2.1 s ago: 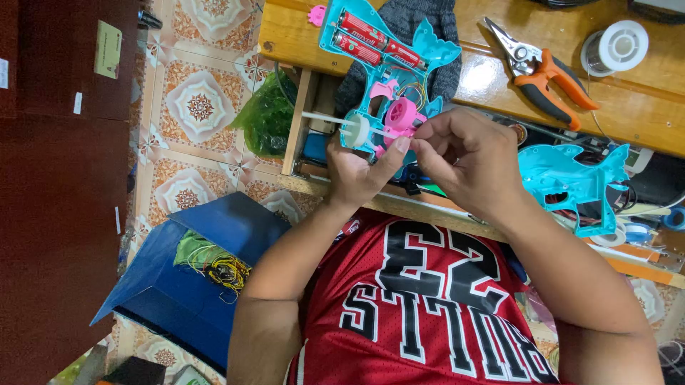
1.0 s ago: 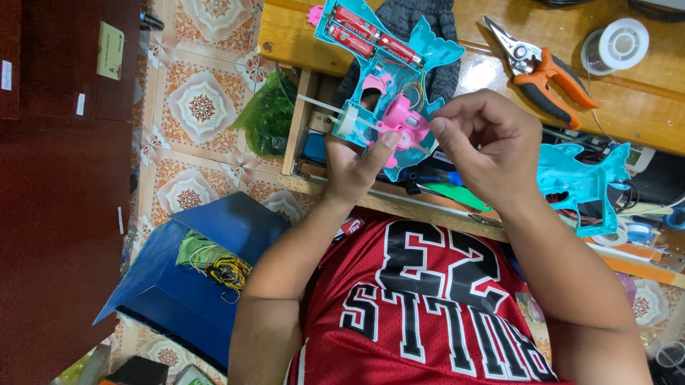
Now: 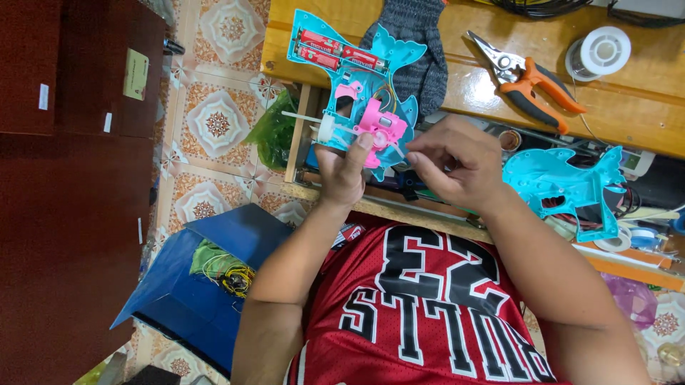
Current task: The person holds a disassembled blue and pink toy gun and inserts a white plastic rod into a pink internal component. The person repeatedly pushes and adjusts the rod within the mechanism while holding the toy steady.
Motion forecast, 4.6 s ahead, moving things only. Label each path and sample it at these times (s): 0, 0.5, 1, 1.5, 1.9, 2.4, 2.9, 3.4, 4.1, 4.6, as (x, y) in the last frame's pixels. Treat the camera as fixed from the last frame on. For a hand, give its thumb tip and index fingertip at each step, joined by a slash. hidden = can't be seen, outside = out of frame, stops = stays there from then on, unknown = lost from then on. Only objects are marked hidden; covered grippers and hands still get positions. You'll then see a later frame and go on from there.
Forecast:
blue and pink toy gun half with batteries: (362, 92) (362, 92) (360, 94) (372, 94) stops
left hand: (368, 140)/(359, 112) (371, 138)/(359, 108) (375, 136)/(362, 107) (381, 139)/(375, 112) (378, 139)/(373, 114) (378, 138)/(375, 109) (378, 139)/(375, 111) (377, 138)/(375, 110) (377, 140)/(374, 114) (383, 142)/(380, 116)
right hand: (405, 152)/(405, 145) (402, 150)/(398, 144) (398, 152)/(399, 140) (402, 147)/(405, 142) (403, 147)/(407, 143) (408, 150)/(412, 145) (414, 152)/(418, 149) (417, 152)/(421, 151) (401, 161)/(411, 148) (407, 149)/(400, 148)

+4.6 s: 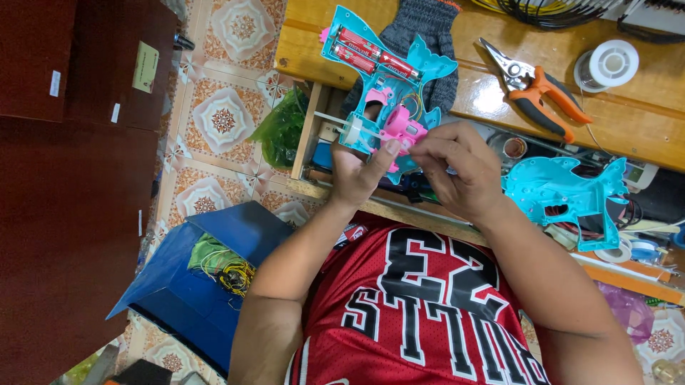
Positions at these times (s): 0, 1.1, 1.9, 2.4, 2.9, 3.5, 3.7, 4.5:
blue and pink toy gun half with batteries: (389, 94) (399, 95) (401, 97) (397, 101) (398, 101) (393, 102) (394, 103) (401, 104)
left hand: (393, 141)/(391, 116) (408, 152)/(399, 107) (396, 155)/(395, 111) (394, 149)/(387, 113) (389, 148)/(387, 110) (392, 154)/(381, 113) (398, 156)/(381, 111) (403, 161)/(388, 114)
right hand: (417, 149)/(411, 148) (413, 151)/(411, 151) (430, 157)/(431, 157) (424, 160)/(423, 155) (426, 160)/(426, 156) (417, 159)/(413, 156) (417, 155)/(413, 157) (413, 156)/(409, 160)

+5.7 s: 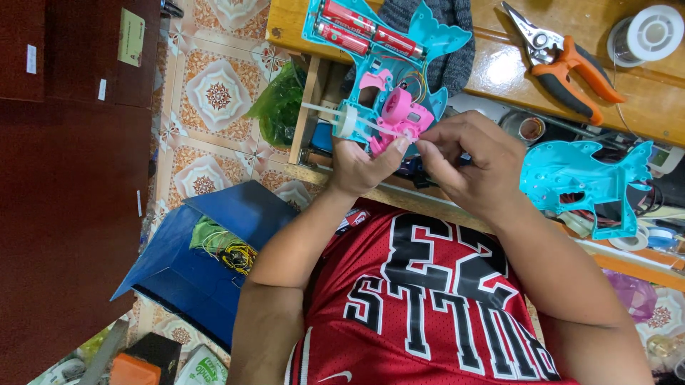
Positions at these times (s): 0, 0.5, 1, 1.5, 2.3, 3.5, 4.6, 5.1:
left hand: (410, 141)/(388, 89) (408, 136)/(384, 88) (399, 127)/(375, 80) (402, 139)/(377, 86) (399, 135)/(374, 79) (407, 136)/(386, 80) (399, 135)/(382, 84) (399, 133)/(376, 83)
right hand: (423, 137)/(423, 137) (420, 139)/(419, 135) (409, 147)/(402, 145) (410, 149)/(403, 147) (410, 148)/(400, 149) (429, 134)/(428, 127) (442, 135)/(439, 129) (428, 139)/(436, 132)

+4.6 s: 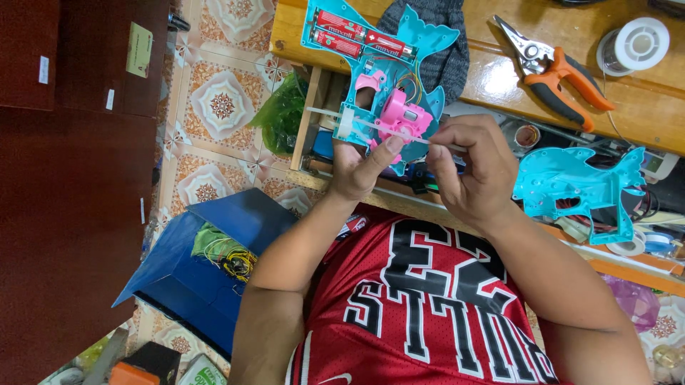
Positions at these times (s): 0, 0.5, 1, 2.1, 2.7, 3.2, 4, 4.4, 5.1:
left hand: (397, 141)/(381, 92) (397, 139)/(374, 91) (390, 137)/(368, 89) (411, 145)/(384, 97) (415, 148)/(389, 105) (416, 146)/(389, 105) (424, 150)/(394, 105) (419, 149)/(395, 106) (412, 154)/(389, 106)
right hand: (438, 140)/(435, 135) (424, 145)/(432, 138) (421, 150)/(431, 149) (421, 149)/(426, 140) (423, 144)/(429, 132) (421, 146)/(432, 130) (425, 144)/(446, 120) (425, 143)/(458, 120) (426, 147)/(466, 122)

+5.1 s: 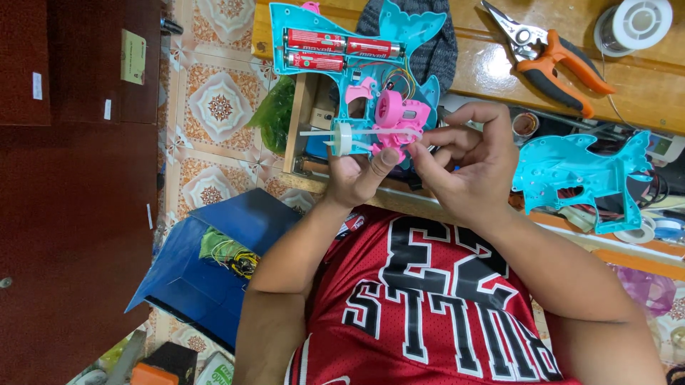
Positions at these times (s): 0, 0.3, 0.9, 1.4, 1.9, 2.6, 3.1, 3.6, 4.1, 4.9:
blue and pink toy gun half with batteries: (374, 78) (375, 79) (374, 79) (374, 85) (374, 85) (360, 77) (352, 84) (354, 84) (356, 85) (363, 92)
thin white plastic rod: (381, 132) (382, 133) (382, 130) (382, 134) (382, 137) (369, 107) (361, 113) (363, 113) (367, 118) (371, 128)
left hand: (402, 152)/(376, 103) (401, 153)/(378, 102) (392, 149)/(376, 102) (398, 152)/(374, 102) (400, 156)/(372, 102) (373, 139)/(355, 82) (379, 137)/(358, 84) (382, 137)/(363, 88) (383, 141)/(367, 94) (381, 142)/(373, 97)
right hand: (416, 144)/(455, 116) (418, 144)/(452, 117) (417, 146)/(457, 121) (412, 148)/(451, 123) (411, 149)/(443, 124) (406, 144)/(410, 111) (409, 144)/(400, 116) (405, 143)/(399, 123) (410, 143)/(404, 123) (417, 136)/(406, 132)

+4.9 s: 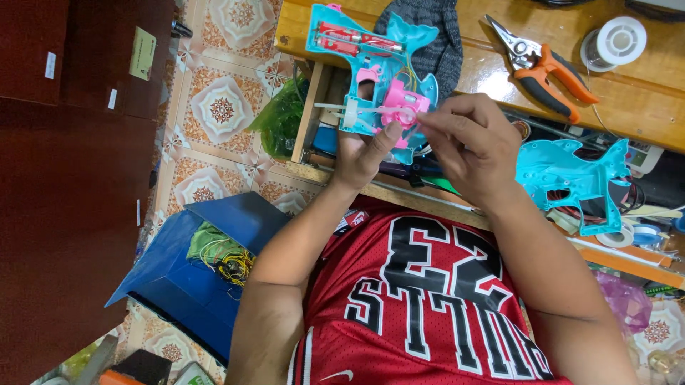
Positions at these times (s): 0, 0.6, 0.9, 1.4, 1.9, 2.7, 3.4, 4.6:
blue and pink toy gun half with batteries: (381, 77) (409, 86) (411, 86) stops
left hand: (395, 124)/(389, 83) (394, 126)/(395, 94) (403, 131)/(401, 96) (398, 128)/(396, 100) (395, 131)/(387, 108) (399, 135)/(386, 105) (399, 137)/(389, 107) (398, 145)/(390, 112)
right hand: (427, 120)/(418, 114) (413, 138)/(413, 136) (412, 139)/(412, 140) (414, 141)/(409, 148) (414, 145)/(409, 151) (416, 142)/(406, 151) (411, 144)/(407, 152) (410, 146)/(406, 144)

